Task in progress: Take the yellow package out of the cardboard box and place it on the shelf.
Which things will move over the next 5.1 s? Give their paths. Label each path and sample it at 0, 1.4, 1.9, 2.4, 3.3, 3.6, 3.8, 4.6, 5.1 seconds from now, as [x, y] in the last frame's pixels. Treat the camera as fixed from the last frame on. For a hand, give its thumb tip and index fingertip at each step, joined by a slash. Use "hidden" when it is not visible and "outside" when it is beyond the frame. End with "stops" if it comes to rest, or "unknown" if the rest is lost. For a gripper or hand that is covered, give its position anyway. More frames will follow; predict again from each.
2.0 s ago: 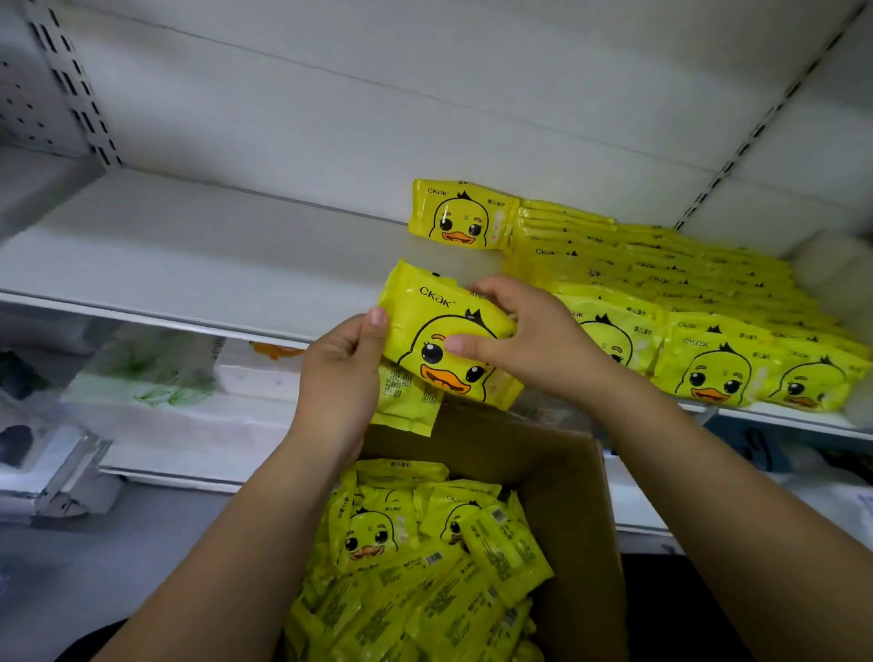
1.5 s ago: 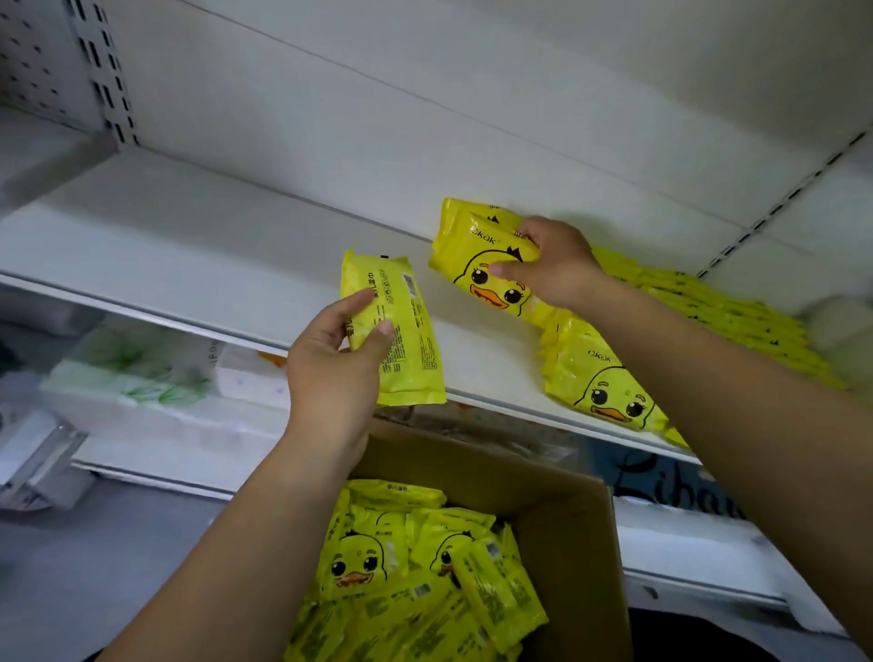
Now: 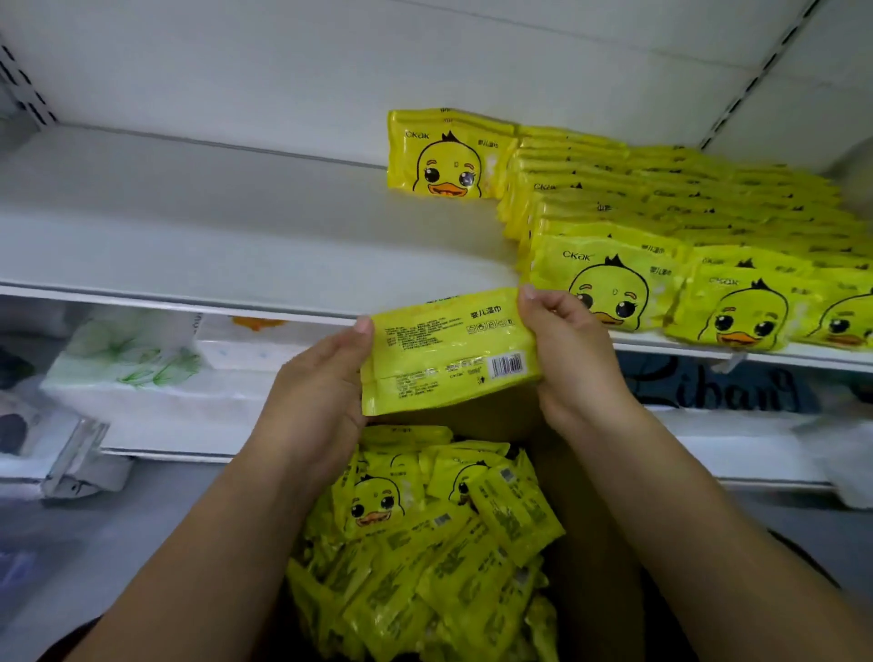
yellow duck wipes pack: [447, 351] [435, 299] [429, 309] [373, 364] [435, 334] [446, 213] [447, 187] [435, 173] [444, 182]
left hand: [373, 326]/[393, 335] [361, 325]/[373, 333] [351, 338]/[337, 340] [367, 352]/[397, 355] [406, 385]/[399, 362] [358, 318]/[340, 289] [381, 314]/[355, 283] [393, 313]/[367, 278] [338, 343]/[313, 332]
right hand: [512, 284]/[513, 301] [523, 290]/[516, 278] [507, 317]/[502, 318] [422, 409]/[397, 394] [435, 346]/[441, 311] [448, 230]/[469, 183] [447, 190]/[452, 151] [443, 162]/[442, 126] [406, 312]/[409, 276]

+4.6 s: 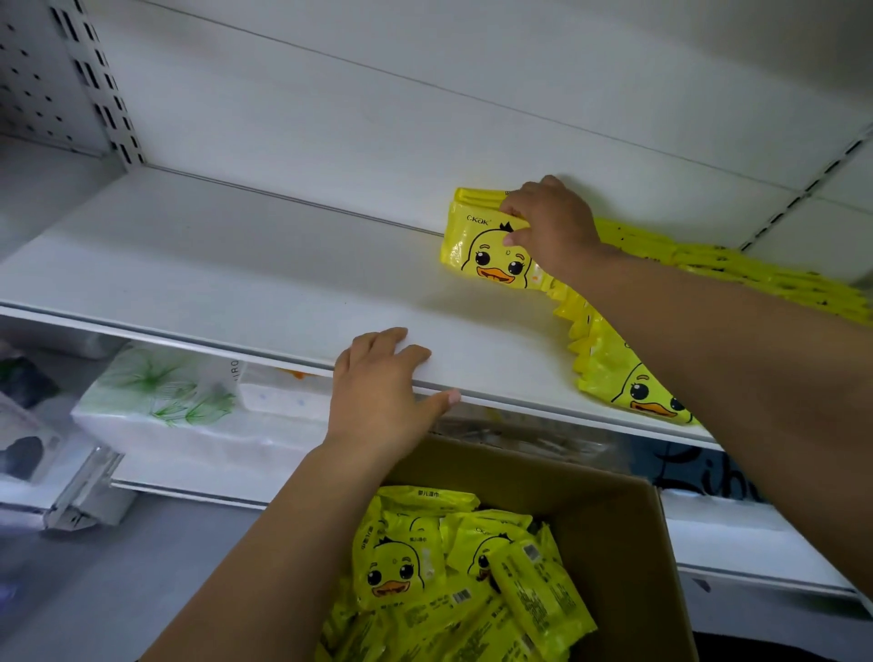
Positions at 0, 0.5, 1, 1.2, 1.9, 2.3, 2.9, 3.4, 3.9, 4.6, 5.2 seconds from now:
yellow duck wipes pack: hidden hidden hidden hidden hidden hidden [354, 546] [431, 601] [597, 588] [518, 412] [514, 428]
yellow duck wipes pack: hidden hidden hidden hidden hidden hidden hidden hidden [527, 614] [517, 506] [499, 504]
left hand: [456, 385]/[429, 346] [403, 412]/[377, 396] [365, 512]/[318, 502] [359, 499]/[316, 497] [353, 498]/[311, 493] [352, 499]/[311, 493] [347, 493]/[314, 492] [353, 499]/[308, 493] [522, 491]/[558, 492] [472, 402]/[492, 409] [438, 377]/[467, 398]
right hand: [505, 241]/[507, 208] [477, 390]/[481, 354] [457, 572]/[466, 536] [440, 540]/[448, 492] [407, 607]/[413, 592] [393, 595]/[427, 565] [354, 524]/[363, 533] [433, 587]/[428, 582] [607, 554]/[569, 541] [598, 407]/[574, 417] [596, 379]/[562, 381]

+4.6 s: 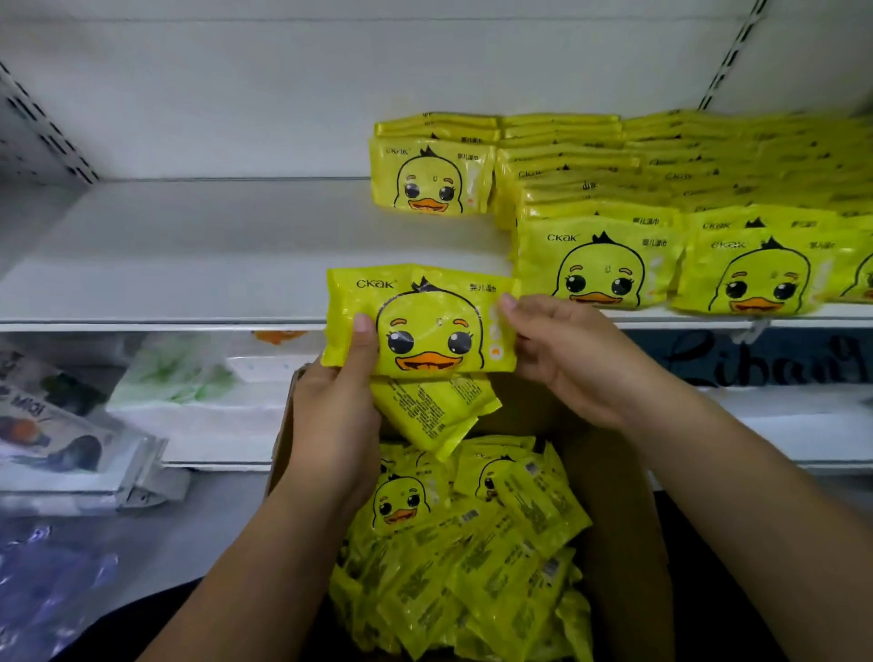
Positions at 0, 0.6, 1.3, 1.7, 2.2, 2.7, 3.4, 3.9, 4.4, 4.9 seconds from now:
yellow duck wipes pack: [423, 322] [424, 338] [401, 325] [410, 294] [395, 281] [404, 217] [426, 187] stops
yellow duck wipes pack: [431, 407] [411, 407] [393, 392] [400, 392] [372, 378] [302, 333] [317, 307] [361, 319] [423, 340] [424, 321]
left hand: [365, 318]/[397, 323] [330, 302]/[361, 316] [297, 306]/[336, 309] [321, 313]/[361, 316] [285, 292]/[338, 301] [274, 268]/[279, 274] [286, 265]/[278, 258] [328, 283]/[310, 274] [349, 296]/[377, 310] [337, 274]/[356, 291]
right hand: [500, 301]/[485, 317] [496, 274]/[475, 286] [463, 316]/[447, 324] [504, 290]/[473, 304] [483, 266]/[481, 245] [413, 218]/[444, 178] [442, 193]/[458, 149] [388, 293]/[406, 309] [489, 270]/[468, 301] [514, 250]/[506, 293]

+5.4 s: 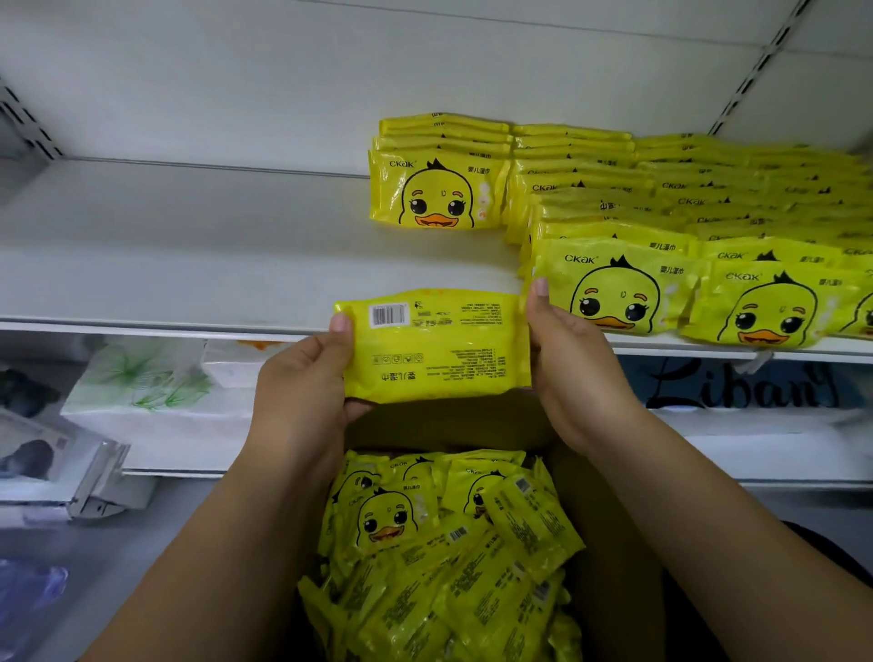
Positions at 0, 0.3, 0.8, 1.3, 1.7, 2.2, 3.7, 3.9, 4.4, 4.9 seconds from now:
yellow duck wipes pack: [434, 345] [428, 318] [431, 330] [392, 321] [400, 350] [403, 282] [438, 204] stops
yellow duck wipes pack: [389, 516] [389, 516] [389, 516] [389, 516] [389, 516] [389, 516] [389, 516] [389, 516] [387, 520] [468, 500]
yellow duck wipes pack: [533, 523] [533, 523] [533, 523] [533, 523] [533, 523] [533, 523] [533, 523] [533, 523] [533, 523] [532, 489]
left hand: [339, 315]/[369, 329] [345, 327]/[370, 321] [346, 349]/[368, 346] [285, 314]/[313, 327] [248, 311]/[295, 366] [275, 298]/[311, 344] [345, 349]/[289, 327] [313, 404]/[247, 386] [287, 434]/[276, 482] [291, 434]/[276, 480]
right hand: [526, 266]/[493, 292] [523, 296]/[504, 313] [521, 294]/[514, 271] [452, 308]/[458, 307] [439, 242]/[441, 275] [385, 285]/[395, 260] [416, 339]/[428, 274] [422, 466]/[433, 424] [405, 494]/[428, 516] [492, 497]/[510, 490]

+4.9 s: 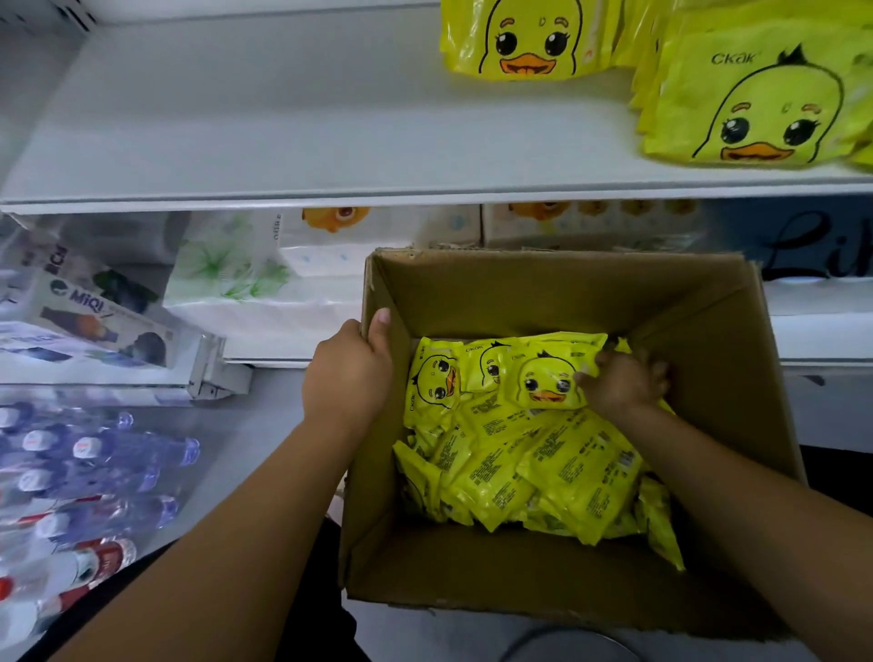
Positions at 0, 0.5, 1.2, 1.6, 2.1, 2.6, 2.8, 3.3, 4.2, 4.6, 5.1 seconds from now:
yellow duck wipes pack: [548, 379] [562, 392] [619, 261] [568, 225] [556, 197] [580, 171] [578, 151] [586, 175] [563, 167] [531, 58] [542, 34]
yellow duck wipes pack: [621, 366] [617, 380] [854, 361] [735, 262] [794, 278] [792, 266] [824, 263] [767, 312] [525, 283] [400, 200] [429, 157]
left hand: [380, 307]/[370, 352] [386, 315]/[352, 334] [531, 247]/[536, 233] [476, 200]/[512, 200] [423, 161]/[465, 156] [471, 230]/[491, 235] [451, 211]/[474, 228] [468, 201]/[498, 198] [449, 171]/[434, 175] [369, 166]/[332, 154] [388, 156]/[350, 148]
right hand: [577, 375]/[594, 368] [589, 383]/[610, 373] [771, 161]/[682, 194] [679, 142]/[642, 149] [686, 153]/[621, 191] [702, 156]/[656, 179] [711, 146]/[654, 171] [642, 214]/[608, 213] [572, 142]/[574, 130] [535, 42]/[539, 11] outside

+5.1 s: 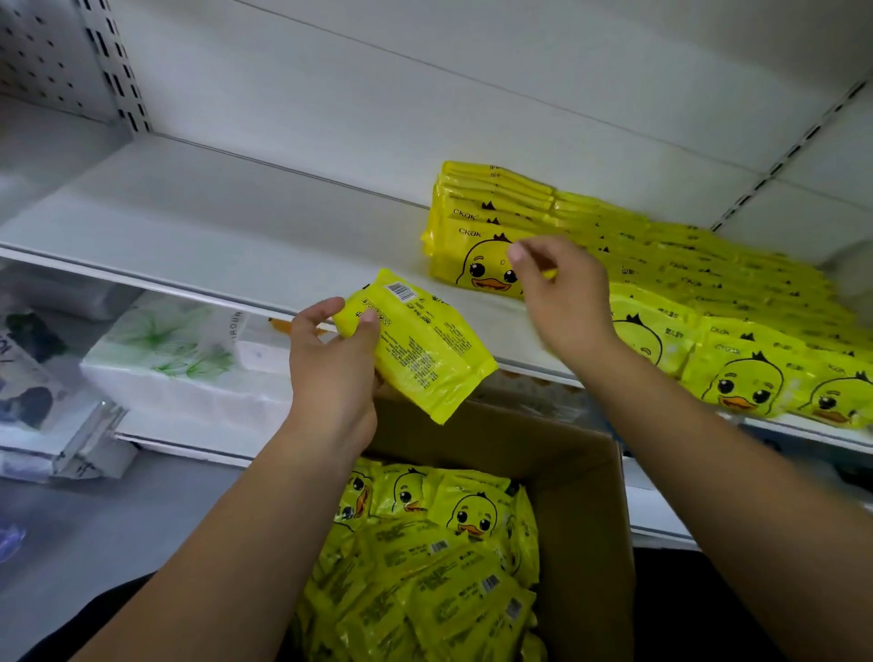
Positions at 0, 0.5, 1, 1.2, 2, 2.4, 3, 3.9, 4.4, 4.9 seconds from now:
yellow duck wipes pack: [417, 344] [488, 403] [497, 381] [486, 386] [490, 374] [485, 381] [494, 395] [484, 275] [488, 268] [488, 268]
left hand: [375, 311]/[346, 296] [426, 348]/[433, 355] [417, 338]/[427, 341] [410, 339]/[424, 346] [420, 384]/[426, 396] [403, 364]/[409, 377] [483, 404]/[419, 356] [404, 364]/[378, 317] [375, 341]/[352, 330] [390, 459]/[324, 370]
right hand: [511, 249]/[513, 252] [564, 390]/[552, 394] [605, 351]/[583, 376] [585, 361]/[554, 373] [578, 377]/[555, 418] [572, 367]/[552, 399] [558, 386]/[566, 350] [497, 277]/[486, 231] [454, 316]/[472, 260] [458, 562]/[479, 530]

